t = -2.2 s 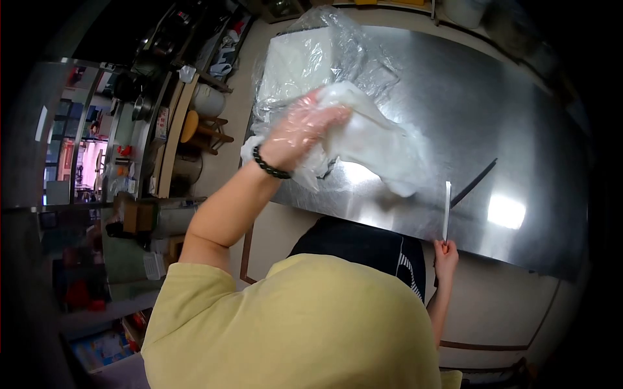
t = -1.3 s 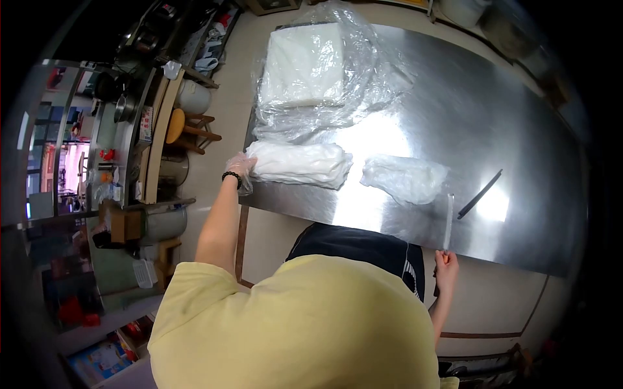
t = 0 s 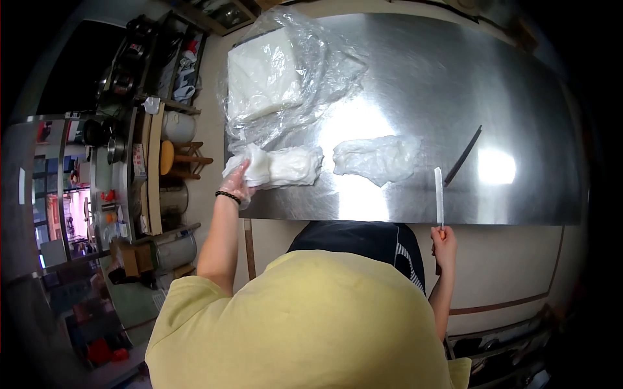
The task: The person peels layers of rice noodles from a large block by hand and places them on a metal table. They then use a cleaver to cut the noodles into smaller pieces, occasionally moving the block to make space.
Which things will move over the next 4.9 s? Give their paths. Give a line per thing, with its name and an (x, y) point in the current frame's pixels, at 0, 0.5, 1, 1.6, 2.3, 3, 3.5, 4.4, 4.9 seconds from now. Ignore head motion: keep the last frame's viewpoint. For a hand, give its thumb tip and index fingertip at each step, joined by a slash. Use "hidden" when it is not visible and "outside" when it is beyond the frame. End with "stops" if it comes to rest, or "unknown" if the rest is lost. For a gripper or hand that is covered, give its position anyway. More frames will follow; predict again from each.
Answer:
cleaver with red handle: (440, 207) (440, 196) (461, 202) (438, 165) (429, 164) (414, 165) (413, 166) (397, 165) (385, 168)
white rice noodle sheet: (263, 165) (183, 151) (361, 133) (385, 163) stops
left hand: (243, 157)/(252, 160) (173, 142)/(172, 134) (311, 123)/(310, 116) (408, 100)/(403, 99) (448, 123)/(436, 126) (436, 119)/(426, 126) (432, 123)/(420, 128) (415, 121)/(406, 128) (405, 125)/(393, 130)
right hand: (434, 229)/(436, 233) (437, 217)/(439, 222) (454, 224)/(455, 230) (436, 189)/(439, 195) (429, 178)/(432, 184) (416, 177)/(420, 184) (412, 179)/(416, 184) (397, 185)/(401, 190) (386, 188)/(389, 192)

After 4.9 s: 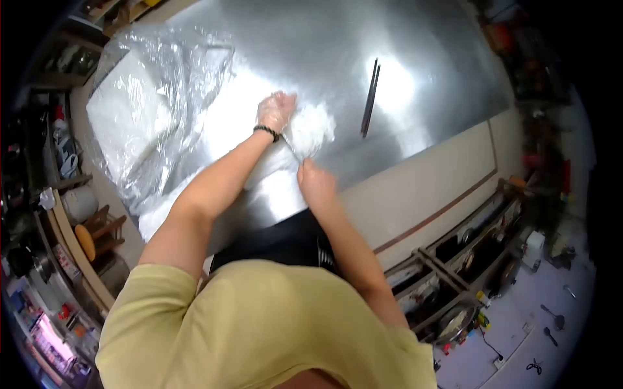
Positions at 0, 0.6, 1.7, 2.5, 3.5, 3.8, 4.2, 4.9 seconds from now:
cleaver with red handle: (293, 152) (282, 156) (263, 152) (255, 173) (243, 177) (235, 175) (231, 177) (361, 136)
left hand: (295, 97)/(284, 107) (289, 94)/(277, 103) (266, 93)/(255, 102) (256, 110)/(248, 114) (240, 114)/(232, 122) (230, 114)/(224, 123) (224, 122)/(218, 131) (219, 164)/(220, 165)
right hand: (303, 172)/(309, 174) (294, 172)/(299, 176) (270, 170)/(277, 171) (262, 188)/(268, 189) (251, 188)/(258, 190) (243, 193)/(251, 194) (240, 196)/(247, 195) (357, 158)/(361, 163)

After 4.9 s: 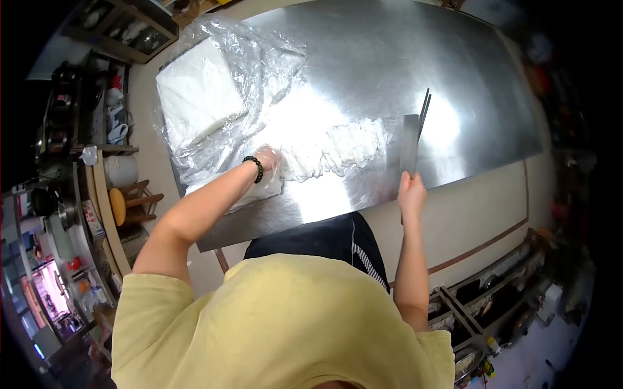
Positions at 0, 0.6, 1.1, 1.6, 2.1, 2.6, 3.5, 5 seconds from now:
cleaver with red handle: (410, 154) (404, 145) (370, 144) (378, 96) (402, 137) (383, 142) (402, 151) (404, 150)
white rice noodle sheet: (333, 149) (343, 146) (336, 132) (318, 92) stops
white rice noodle sheet: hidden hidden hidden hidden (234, 191) (238, 187) (223, 178) (363, 159)
left hand: (278, 157)/(278, 158) (294, 146)/(298, 152) (316, 126)/(321, 126) (288, 93)/(287, 99) (189, 204)/(184, 206) (191, 202)/(187, 206) (214, 176)/(208, 165) (404, 108)/(401, 107)
right hand: (404, 173)/(407, 179) (407, 164)/(410, 169) (374, 155)/(374, 161) (383, 111)/(385, 118) (405, 157)/(404, 164) (389, 163)/(390, 169) (406, 169)/(405, 175) (410, 166)/(410, 169)

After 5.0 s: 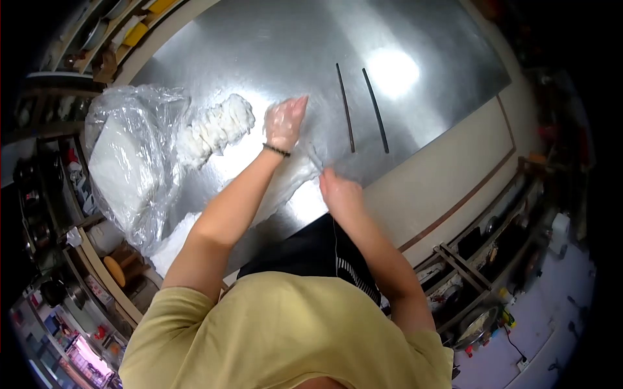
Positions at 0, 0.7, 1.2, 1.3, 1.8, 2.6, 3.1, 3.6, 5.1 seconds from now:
cleaver with red handle: (315, 160) (296, 166) (290, 182) (287, 178) (280, 188) (270, 186) (262, 202) (258, 204) (230, 215)
left hand: (301, 110)/(299, 109) (290, 119)/(283, 129) (285, 122)/(279, 132) (283, 127)/(277, 134) (276, 134)/(268, 141) (268, 134)/(262, 139) (260, 149)/(257, 154) (250, 151)/(248, 157) (223, 170)/(223, 173)
right hand: (328, 176)/(330, 178) (311, 187)/(314, 188) (303, 197)/(308, 199) (301, 199)/(305, 201) (293, 205)/(296, 206) (280, 207)/(286, 205) (270, 218)/(277, 217) (263, 222)/(271, 218) (241, 232)/(248, 232)

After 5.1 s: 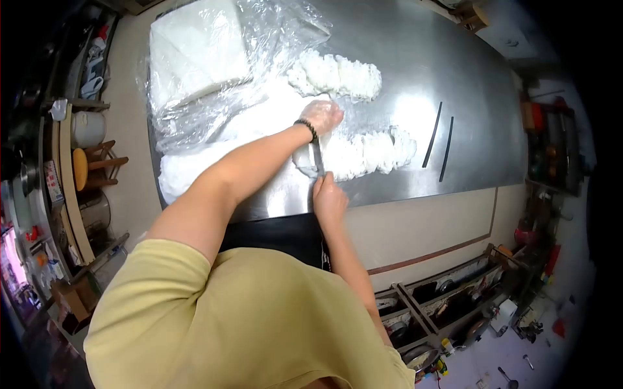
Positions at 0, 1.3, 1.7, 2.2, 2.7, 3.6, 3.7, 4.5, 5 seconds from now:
cleaver with red handle: (317, 158) (409, 163) (389, 165) (409, 111) (435, 156) (349, 162) (334, 163) (313, 162) (278, 152)
stack of folded rice noodle sheets: (200, 170) (200, 170) (200, 170) (200, 170) (200, 170) (218, 162) (220, 163) (217, 167) (218, 174)
white rice noodle sheet: (356, 153) (362, 151) (353, 135) (330, 111) stops
left hand: (344, 115)/(332, 118) (345, 148)/(342, 152) (343, 127)/(344, 128) (318, 106)/(304, 88) (390, 137)/(385, 123) (164, 176)/(158, 174) (170, 175)/(161, 173) (165, 180)/(167, 178) (297, 101)/(289, 111)
right hand: (320, 180)/(326, 184) (405, 181)/(406, 187) (387, 172)/(384, 176) (415, 133)/(414, 138) (434, 176)/(431, 184) (365, 185)/(369, 191) (352, 186)/(357, 193) (323, 190)/(330, 194) (281, 177)/(287, 183)

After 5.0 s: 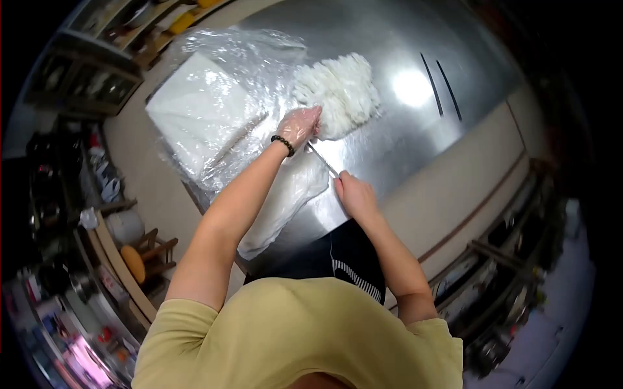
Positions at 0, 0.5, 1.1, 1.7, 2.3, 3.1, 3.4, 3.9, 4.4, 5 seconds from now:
cleaver with red handle: (325, 161) (323, 173) (314, 179) (305, 191) (296, 196) (290, 198) (284, 206) (277, 209) (269, 223) (265, 232)
left hand: (319, 111)/(315, 123) (321, 121)/(314, 131) (318, 129)/(310, 137) (310, 139)/(300, 147) (295, 144)/(287, 150) (285, 151)/(278, 159) (281, 159)/(275, 166) (272, 165)/(266, 172) (262, 175)/(261, 180) (258, 184)/(255, 189)
right hand: (338, 181)/(346, 183) (336, 190)/(339, 192) (326, 194)/(331, 198) (317, 205)/(322, 208) (307, 208)/(313, 210) (300, 214)/(305, 216) (297, 220)/(302, 223) (286, 223)/(292, 225) (278, 236)/(285, 237) (272, 244)/(280, 245)

